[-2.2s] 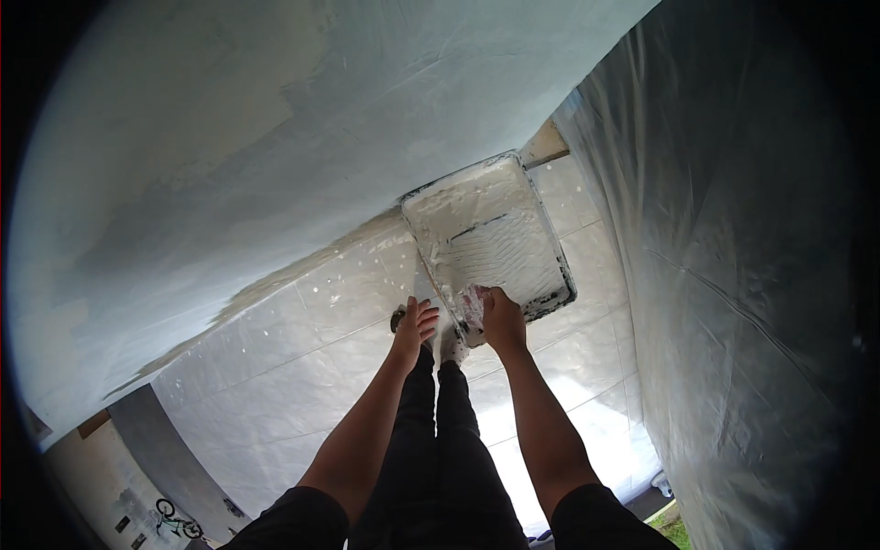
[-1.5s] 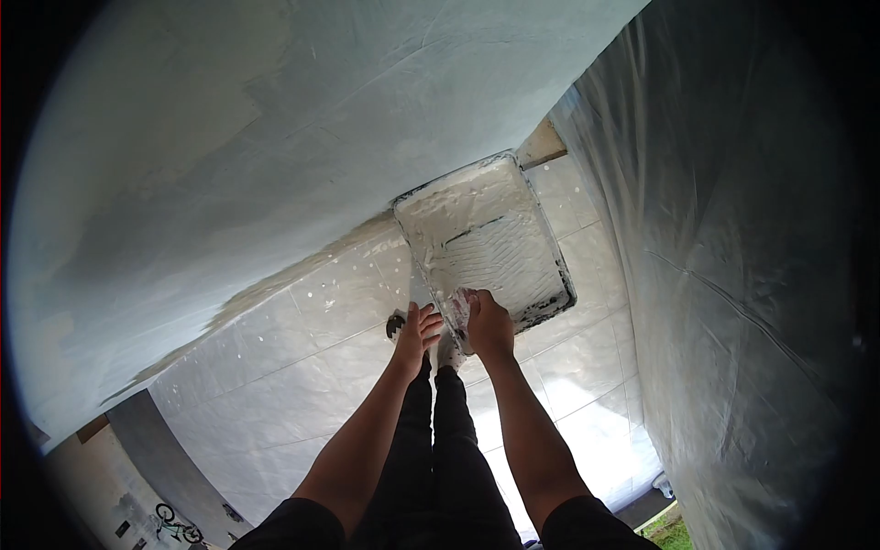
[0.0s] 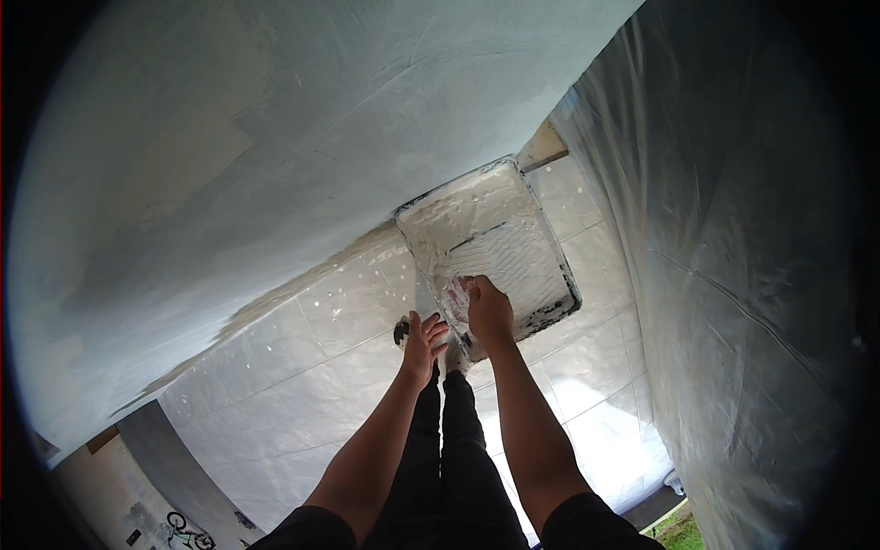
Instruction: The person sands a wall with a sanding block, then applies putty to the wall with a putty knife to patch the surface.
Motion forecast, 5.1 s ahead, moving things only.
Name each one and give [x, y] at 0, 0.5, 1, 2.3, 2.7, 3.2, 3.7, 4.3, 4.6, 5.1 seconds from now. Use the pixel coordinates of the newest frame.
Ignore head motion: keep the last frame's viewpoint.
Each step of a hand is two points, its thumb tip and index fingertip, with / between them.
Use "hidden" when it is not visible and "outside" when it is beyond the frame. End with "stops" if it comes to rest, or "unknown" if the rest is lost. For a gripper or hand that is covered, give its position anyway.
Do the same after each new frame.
red plastic putty scraper: [458, 298] [461, 299] [463, 303] outside hidden hidden hidden hidden hidden hidden
right hand: [471, 283]/[472, 285] [465, 269]/[472, 285] [465, 274]/[469, 298] outside unknown

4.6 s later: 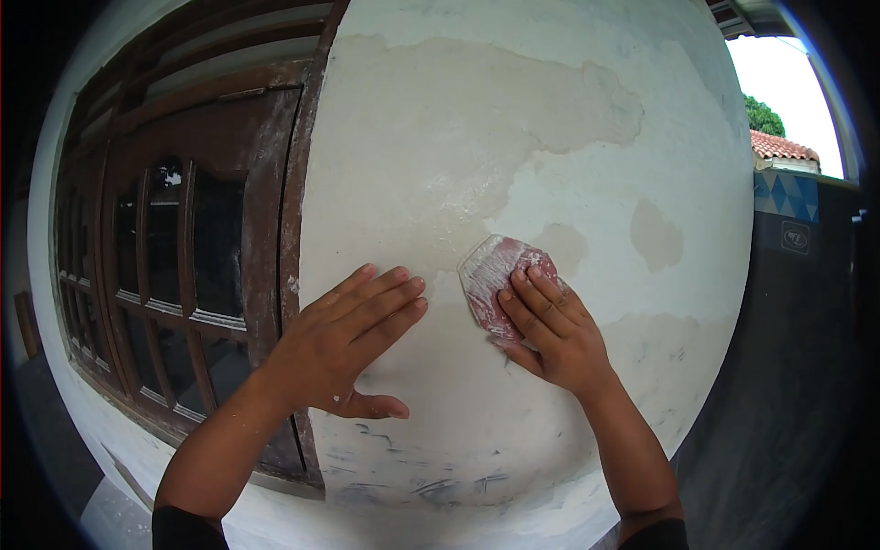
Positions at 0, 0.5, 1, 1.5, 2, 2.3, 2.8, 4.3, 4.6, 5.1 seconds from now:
red plastic putty scraper: [506, 285] [518, 293] [512, 279] [514, 293] [525, 300] [507, 295] [515, 295] [509, 287] [513, 294] [502, 283]
left hand: [415, 423]/[421, 303] [412, 428]/[421, 307] [421, 427]/[430, 308] [435, 426]/[441, 310] unknown
right hand: [502, 341]/[504, 295] [515, 345]/[515, 302] [514, 334]/[514, 290] [511, 348]/[511, 304] [518, 352]/[519, 311] [502, 347]/[498, 306] [507, 350]/[513, 313] [505, 342]/[514, 305] [506, 347]/[513, 311] [498, 337]/[502, 301]

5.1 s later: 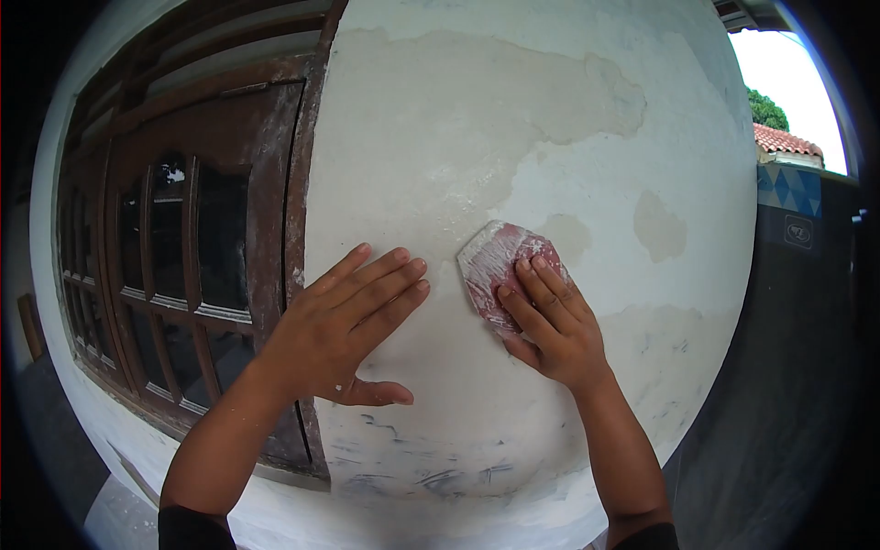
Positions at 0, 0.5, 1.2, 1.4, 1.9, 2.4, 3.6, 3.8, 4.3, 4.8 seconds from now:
red plastic putty scraper: [506, 274] [511, 277] [503, 271] [529, 291] [518, 282] [526, 300] [527, 291] [512, 284] [519, 292] [507, 284]
right hand: [502, 327]/[506, 291] [505, 334]/[506, 296] [496, 328]/[496, 285] [518, 343]/[520, 305] [512, 338]/[512, 298] [517, 351]/[517, 317] [517, 342]/[518, 306] [509, 338]/[505, 299] [511, 344]/[510, 305] [498, 338]/[500, 297]

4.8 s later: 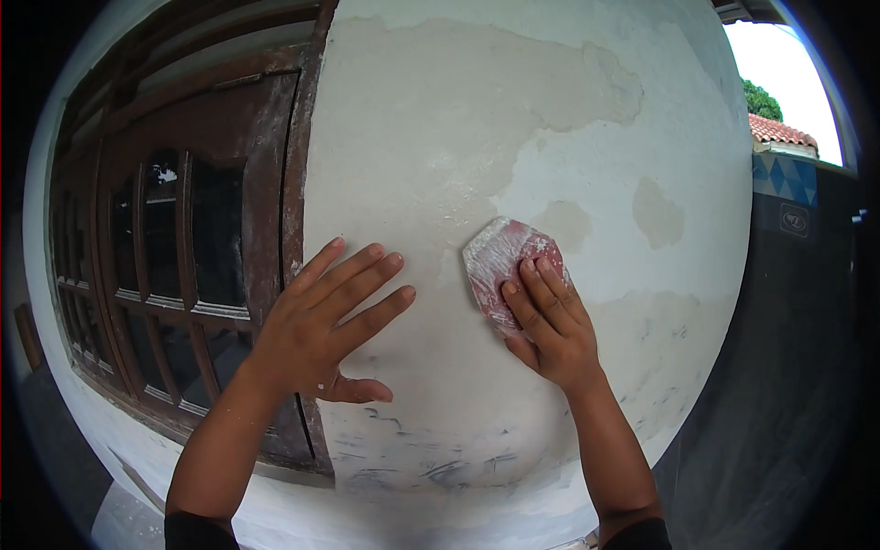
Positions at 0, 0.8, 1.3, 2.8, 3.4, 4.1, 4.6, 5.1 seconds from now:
red plastic putty scraper: [510, 271] [519, 292] [503, 270] [497, 256] [489, 262] [508, 300] [507, 294] [508, 289]
left hand: [401, 408]/[414, 295] [401, 417]/[412, 304] [408, 414]/[424, 303] [418, 418]/[433, 309] [410, 423]/[428, 311] [399, 423]/[410, 307] [395, 426]/[406, 307] unknown
right hand: [502, 326]/[504, 284] [503, 341]/[508, 301] [492, 322]/[497, 279] [484, 310]/[493, 267] [473, 315]/[479, 271] [489, 351]/[500, 313] [487, 342]/[496, 303] [491, 340]/[498, 302]

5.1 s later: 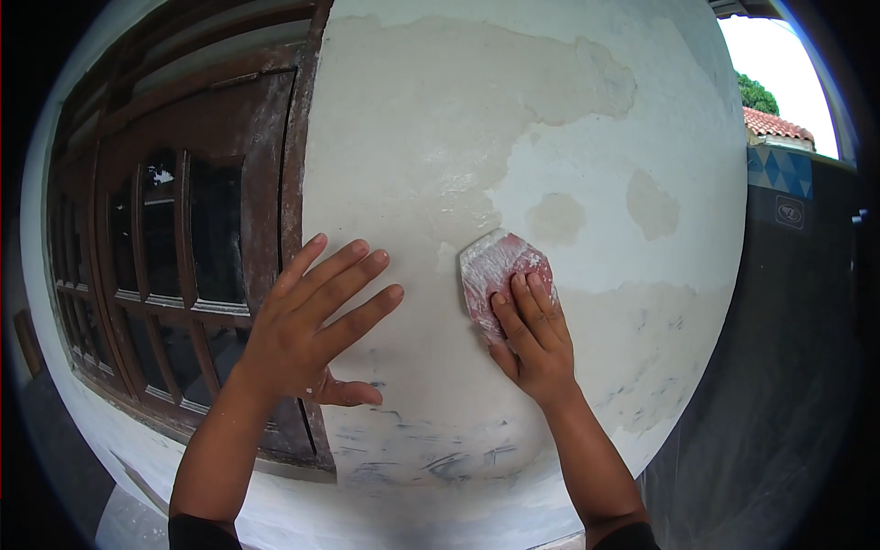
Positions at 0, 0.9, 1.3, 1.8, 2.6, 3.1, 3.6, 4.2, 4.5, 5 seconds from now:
red plastic putty scraper: [505, 280] [473, 264] [496, 240] [507, 273] [491, 264] [486, 280] [501, 281] [505, 263] [497, 295] [486, 301]
right hand: [489, 331]/[495, 294] [463, 317]/[463, 275] [480, 293]/[486, 250] [489, 324]/[498, 286] [475, 317]/[482, 279] [472, 330]/[477, 293] [482, 329]/[492, 292] [481, 313]/[497, 273] [475, 344]/[488, 308] [466, 352]/[475, 319]

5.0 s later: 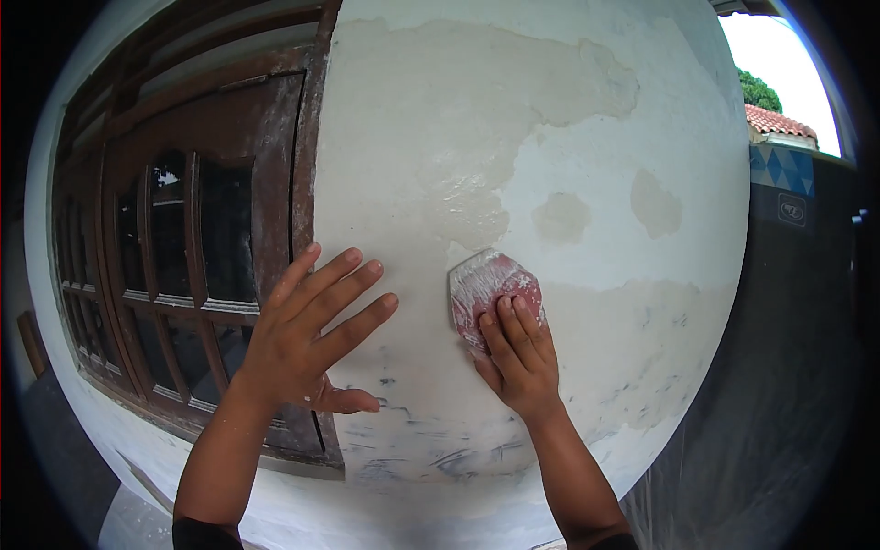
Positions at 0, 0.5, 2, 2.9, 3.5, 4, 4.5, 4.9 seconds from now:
red plastic putty scraper: [494, 298] [496, 287] [569, 546] outside outside stops
right hand: [475, 349]/[483, 316] [476, 336]/[486, 301] [597, 547]/[582, 545] outside outside stops

